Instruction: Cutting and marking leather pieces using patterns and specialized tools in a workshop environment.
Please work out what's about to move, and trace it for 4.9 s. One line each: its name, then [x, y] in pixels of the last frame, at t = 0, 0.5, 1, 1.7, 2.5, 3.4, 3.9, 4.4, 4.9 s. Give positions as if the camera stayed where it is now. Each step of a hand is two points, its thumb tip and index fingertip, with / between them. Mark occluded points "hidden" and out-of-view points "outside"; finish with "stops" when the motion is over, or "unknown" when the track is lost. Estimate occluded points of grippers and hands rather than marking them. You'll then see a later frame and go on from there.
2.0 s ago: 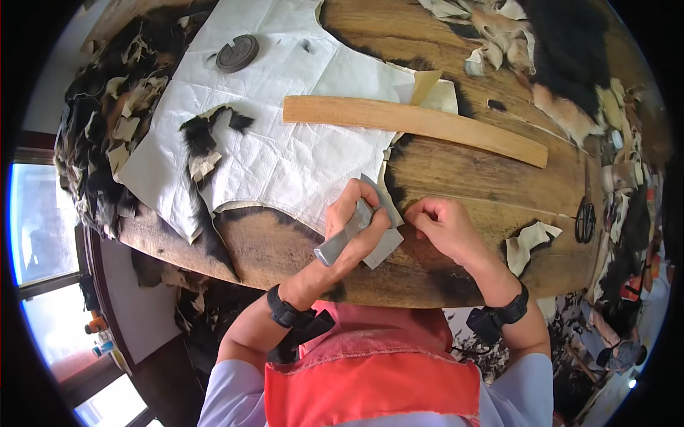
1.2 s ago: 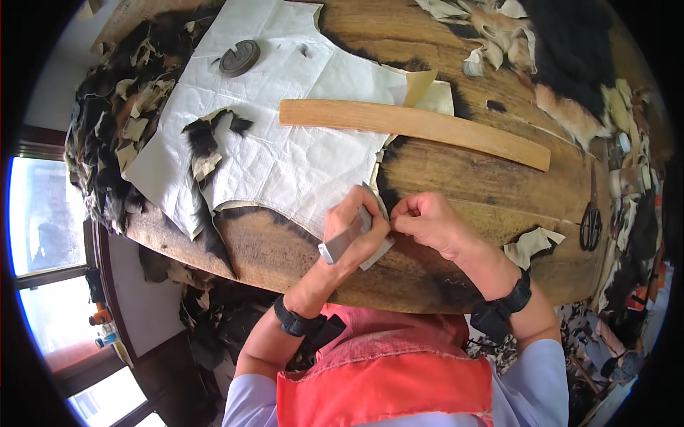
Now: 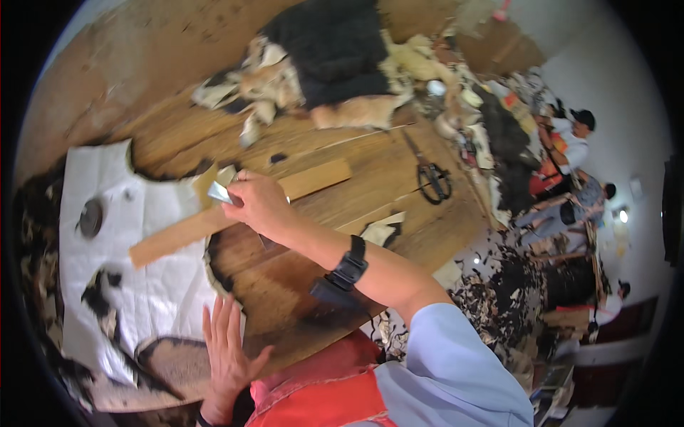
metal leather knife with flared blade: [230, 199] [265, 192] [206, 240] [199, 331] [198, 323] [194, 305] [211, 294] [195, 309] [225, 239]
curved wooden ruler: [242, 209] [220, 193] [227, 230] [210, 233] stops
white paper pattern with tan back: [134, 267] [119, 241] [112, 227] [113, 249] stops
small square hide offcut: hidden hidden hidden hidden [242, 332] [232, 374] stops
left hand: [262, 348]/[234, 305] [157, 294]/[151, 287] [116, 277]/[104, 260] [236, 329]/[230, 322] [225, 329]/[227, 324] [227, 319]/[226, 313] [239, 308]/[240, 303] [228, 321]/[240, 309] [214, 336]/[189, 295]
right hand: [226, 215]/[232, 205] [255, 217]/[246, 180] [209, 260]/[214, 240] [285, 314]/[286, 312] [245, 332]/[251, 331] [268, 322]/[272, 321] [258, 306]/[261, 305] [222, 326]/[221, 304] [243, 244]/[227, 223]

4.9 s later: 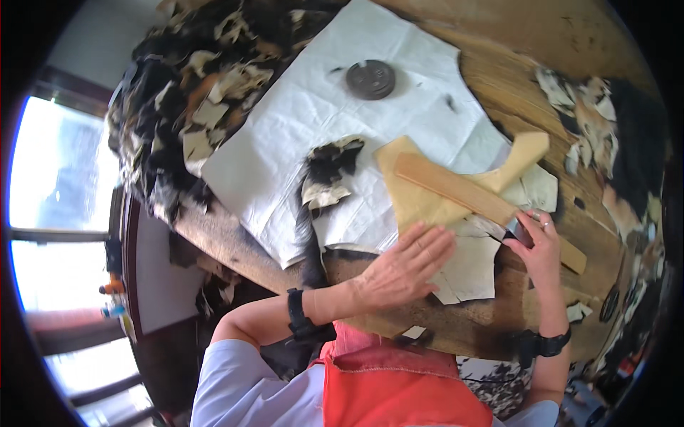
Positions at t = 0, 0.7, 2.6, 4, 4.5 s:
metal leather knife with flared blade: [518, 230] [506, 173] [527, 183] stops
curved wooden ruler: [494, 209] [479, 169] [488, 157] stops
ragged V-shaped fur scrap: [333, 158] [327, 154] [468, 350] [471, 292] [474, 298]
triangular cream scrap with black fur: [577, 312] [577, 312] [577, 312] [577, 328] [551, 332]
left hand: [433, 291]/[459, 248] [315, 148]/[305, 145] [437, 324]/[438, 323] [471, 332]/[496, 316] [468, 320]/[488, 321]
right hand: [515, 240]/[522, 215] [507, 183]/[506, 156] [505, 334]/[504, 336] [573, 333]/[579, 335] [536, 349]/[542, 338]

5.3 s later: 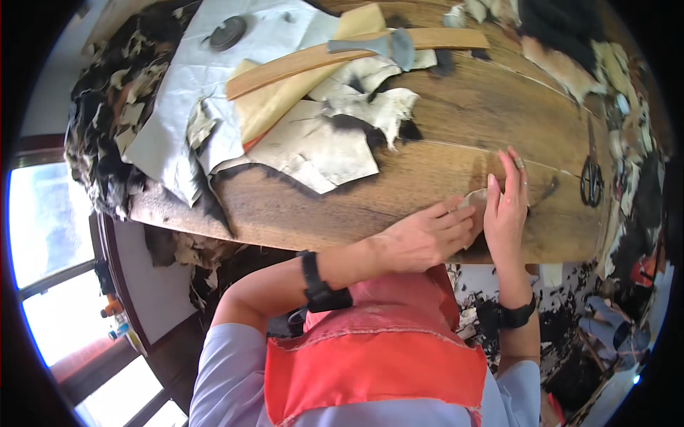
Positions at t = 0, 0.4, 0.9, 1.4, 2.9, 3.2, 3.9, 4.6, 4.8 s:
metal leather knife with flared blade: [383, 46] [383, 46] [383, 46] [383, 46] [383, 46] [373, 45] [415, 0] [470, 37] [449, 64]
curved wooden ruler: [355, 48] [355, 48] [355, 48] [355, 48] [355, 48] [355, 48] outside [395, 19] [419, 63]
white paper pattern with tan back: [224, 80] [224, 80] [224, 80] [224, 80] [224, 80] [224, 80] [229, 99] [214, 94] [208, 112]
long black and cream fur strip: [199, 165] [199, 165] [191, 158] [189, 136] [325, 207] [302, 206] stops
triangular cream scrap with black fur: [476, 213] [498, 193] [520, 171] stops
left hand: [449, 242]/[466, 227] [480, 231]/[481, 223] [241, 141]/[224, 131] [213, 156]/[202, 146] [367, 258]/[359, 202] [338, 219]/[307, 167] [294, 172]/[291, 154] [251, 129]/[254, 130] [262, 162]/[254, 149]
right hand: [492, 179]/[503, 152] [492, 164]/[497, 135] [517, 149]/[527, 127] [551, 143]/[557, 134] [411, 152]/[418, 171] [393, 54]/[389, 39] [438, 22]/outside [490, 64]/[473, 21] [471, 82]/[453, 49]

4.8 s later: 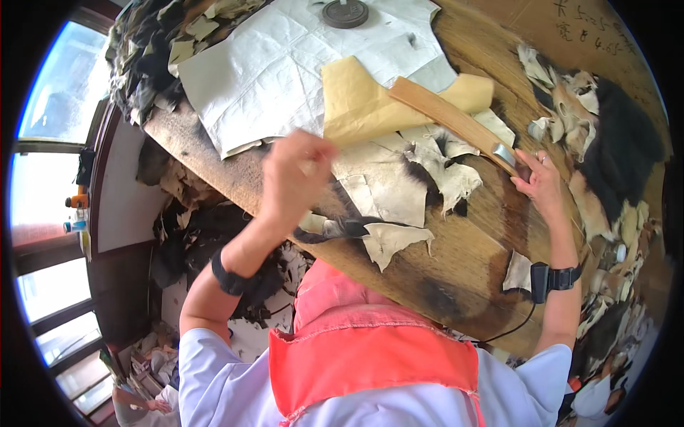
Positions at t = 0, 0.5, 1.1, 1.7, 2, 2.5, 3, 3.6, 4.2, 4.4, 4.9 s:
long black and cream fur strip: [369, 233] [371, 238] [363, 239] [367, 237] [370, 237] [370, 237] [371, 237] [371, 235] [382, 238] [387, 233] [389, 233]
left hand: [328, 162]/[329, 148] [369, 232]/[365, 224] [365, 221]/[361, 217] [369, 234]/[373, 217] [364, 235]/[368, 219] [369, 228]/[359, 226] [373, 234]/[372, 221] [370, 226]/[369, 210] [369, 225]/[375, 217] [347, 217]/[353, 211] [347, 212]/[355, 204]
right hand: [518, 182]/[521, 150] [502, 180]/[508, 165] [374, 254]/[378, 248] [393, 237]/[394, 231] [394, 240]/[394, 232] [395, 242]/[394, 233] [393, 226]/[398, 223] [388, 227]/[381, 213] [397, 226]/[394, 215] [461, 292]/[476, 275] [501, 368]/[501, 368]

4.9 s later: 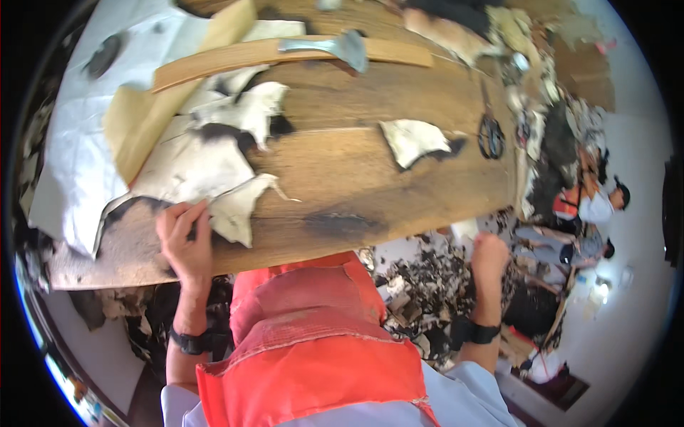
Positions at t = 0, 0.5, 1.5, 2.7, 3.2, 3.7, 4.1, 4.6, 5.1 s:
long black and cream fur strip: [232, 209] [239, 217] [238, 220] [231, 225] [234, 222] [238, 225] [240, 220] [236, 224] [243, 220]
sewing needle with thread: hidden [232, 195] hidden [223, 206] [235, 197] [227, 204] [246, 206] [223, 203] [257, 211]
left hand: [204, 216]/[202, 204] [224, 209]/[220, 201] [223, 208]/[217, 203] [224, 213]/[219, 211] [221, 209]/[217, 207] [227, 210]/[217, 209] [225, 209]/[220, 206] [229, 212]/[218, 208] [225, 207]/[219, 205]
right hand: [481, 242]/[481, 242] [241, 182]/[231, 183] [240, 198]/[221, 194] [232, 200]/[229, 193] [249, 206]/[243, 203] [242, 211]/[238, 208] [259, 212]/[251, 209] [244, 206]/[215, 187] [278, 206]/[261, 204]

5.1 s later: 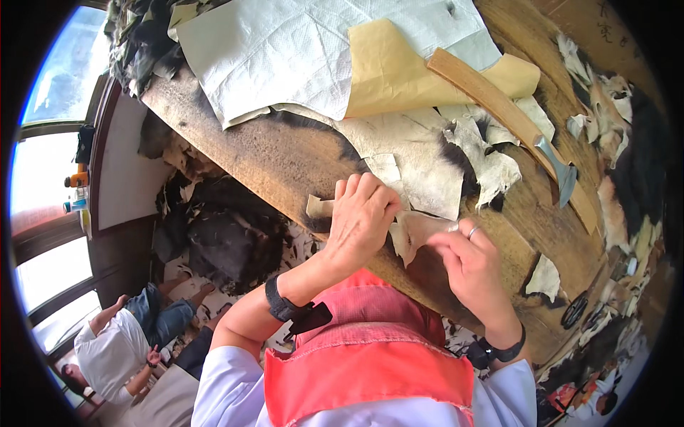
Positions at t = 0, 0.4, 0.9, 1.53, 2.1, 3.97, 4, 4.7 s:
sewing needle with thread: [427, 239] [421, 228] hidden hidden hidden [443, 218] stops
left hand: [397, 207]/[395, 202] [393, 218]/[404, 220] [427, 224]/[436, 213] [427, 213]/[432, 207] [425, 212]/[430, 207] [426, 217]/[429, 204] [426, 216]/[428, 203] [432, 215]/[427, 209]
right hand: [444, 249]/[438, 239] [431, 231]/[434, 228] [480, 224]/[485, 215] [453, 222]/[456, 210] [460, 203]/[454, 195] [453, 236]/[451, 227] [454, 236]/[452, 227] [439, 225]/[455, 226]

